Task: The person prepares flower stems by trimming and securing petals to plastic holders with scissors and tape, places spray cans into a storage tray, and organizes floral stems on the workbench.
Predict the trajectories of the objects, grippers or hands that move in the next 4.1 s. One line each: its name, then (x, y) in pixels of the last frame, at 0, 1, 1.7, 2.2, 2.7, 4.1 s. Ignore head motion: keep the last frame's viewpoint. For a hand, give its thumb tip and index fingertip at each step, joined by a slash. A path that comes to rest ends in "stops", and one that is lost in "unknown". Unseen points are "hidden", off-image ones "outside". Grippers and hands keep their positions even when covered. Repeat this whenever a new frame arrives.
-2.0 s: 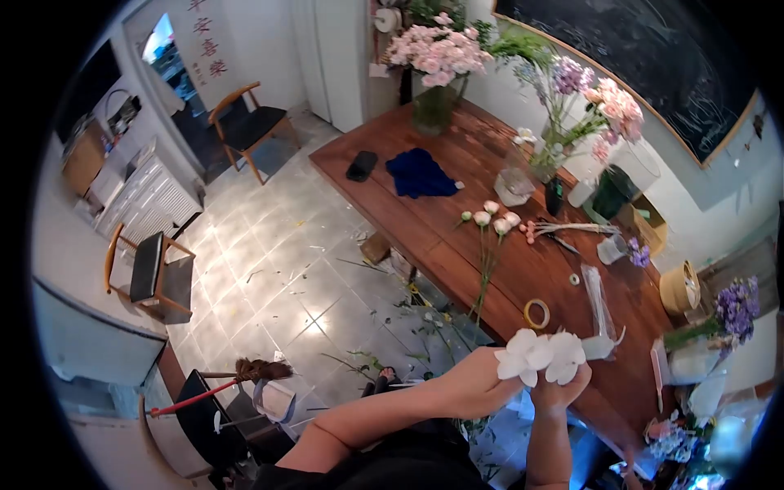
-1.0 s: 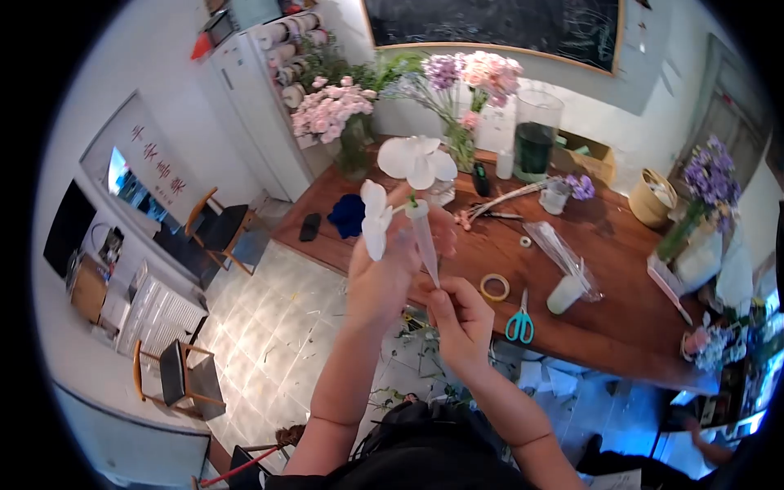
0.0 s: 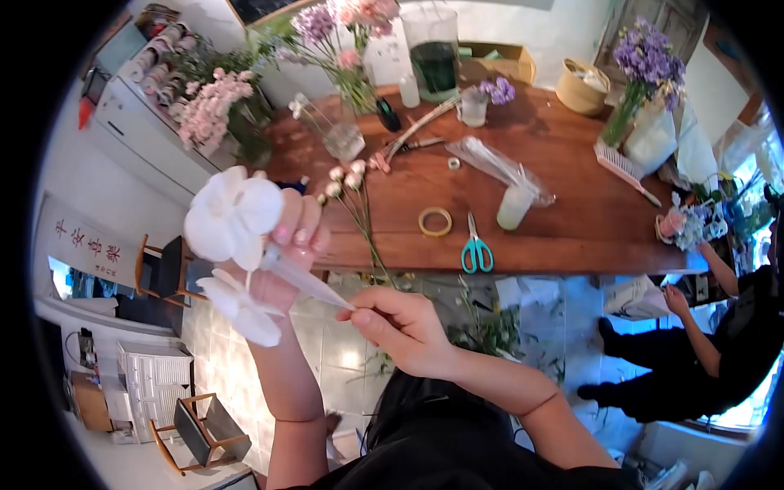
white orchid sprig in plastic water tube: (243, 245) (201, 287) (195, 280) (218, 193) (285, 36) (305, 112)
left hand: (231, 231)/(262, 216) (230, 321)/(237, 311) (191, 298)/(186, 289) (210, 224)/(209, 218) (238, 189)/(239, 184) (234, 207)/(237, 204)
right hand: (357, 317)/(344, 316) (239, 324)/(238, 321) (181, 294)/(178, 281) (192, 189)/(192, 181) (249, 56)/(251, 51) (295, 104)/(295, 103)

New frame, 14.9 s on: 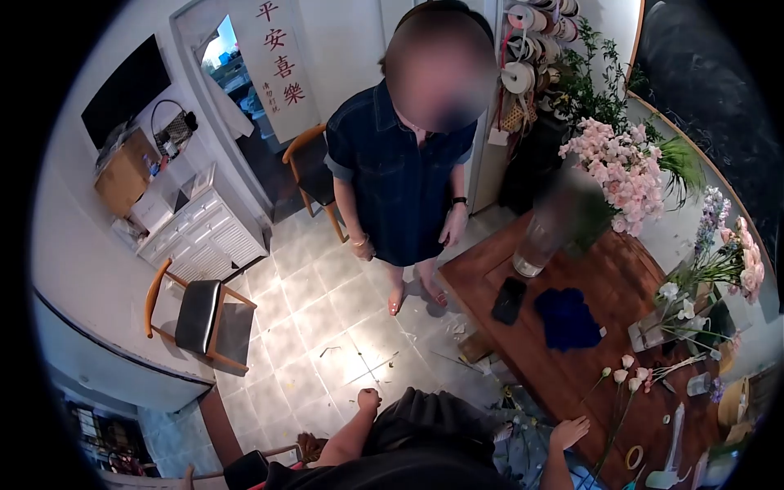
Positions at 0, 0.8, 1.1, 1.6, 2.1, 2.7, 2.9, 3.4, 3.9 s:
left hand: (373, 390)/(373, 391) (367, 398)/(367, 398) (319, 392)/(305, 393) (243, 458)/(233, 461) (267, 419)/(241, 411) (391, 407)/(389, 403) (370, 385)/(369, 383) (426, 381)/(425, 376) (382, 389)/(380, 386)
right hand: (570, 422)/(586, 418) (574, 402)/(590, 394) (476, 353)/(491, 325) (332, 383)/(343, 333) (381, 369)/(408, 319) (500, 419)/(501, 422) (526, 454)/(526, 457) (490, 407)/(492, 406) (516, 443)/(515, 444)

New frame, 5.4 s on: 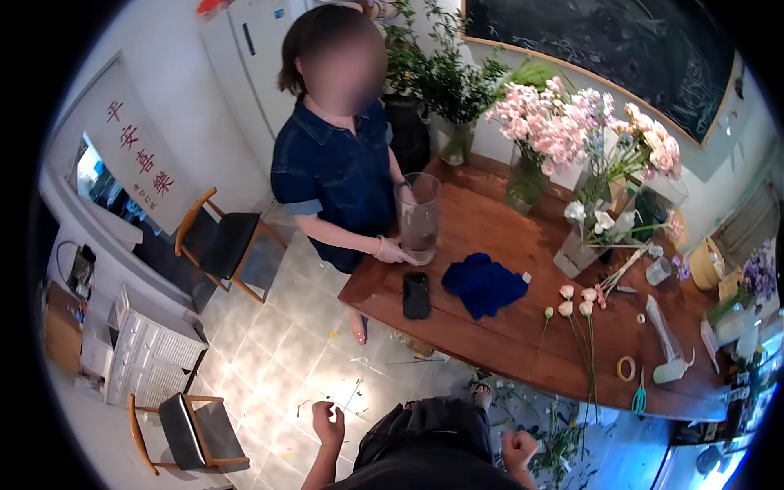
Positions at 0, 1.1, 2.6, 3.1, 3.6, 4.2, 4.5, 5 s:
left hand: (335, 409)/(331, 407) (449, 184)/(444, 187) (349, 437)/(347, 437) (362, 398)/(358, 394) (354, 429)/(347, 423) (393, 390)/(389, 385) (454, 363)/(450, 358) (380, 372)/(389, 367)
right hand: (510, 432)/(517, 446) (674, 190)/(678, 199) (503, 445)/(504, 449) (471, 399)/(474, 399) (491, 425)/(491, 423) (554, 383)/(554, 380) (590, 350)/(589, 348) (613, 319)/(608, 319)

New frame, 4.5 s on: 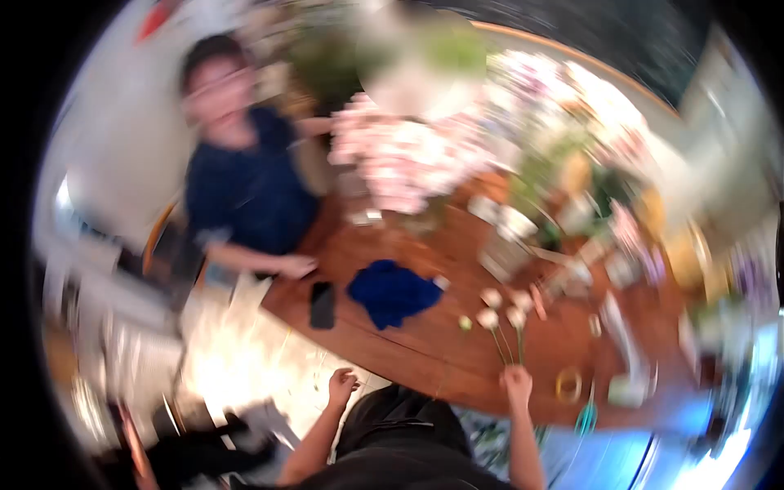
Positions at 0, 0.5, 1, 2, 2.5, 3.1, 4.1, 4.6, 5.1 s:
dark blue cloth: (392, 292) (392, 292) (392, 292) (392, 292) (392, 292) (392, 292) (388, 293) (384, 338) (343, 316)
left hand: (353, 377)/(352, 371) (289, 382)/(299, 377) (251, 390)/(261, 376) (275, 367)/(279, 364) (282, 371)/(284, 368) (307, 378)/(309, 376) (331, 391)/(329, 388) (348, 355)/(353, 359) (339, 296)/(353, 294)
right hand: (507, 372)/(506, 370) (539, 339)/(533, 338) (557, 335)/(548, 330) (541, 345)/(534, 341) (527, 344)/(522, 341) (510, 346)/(508, 345) (386, 304)/(394, 272) (378, 343)/(374, 328) (427, 349)/(438, 329)

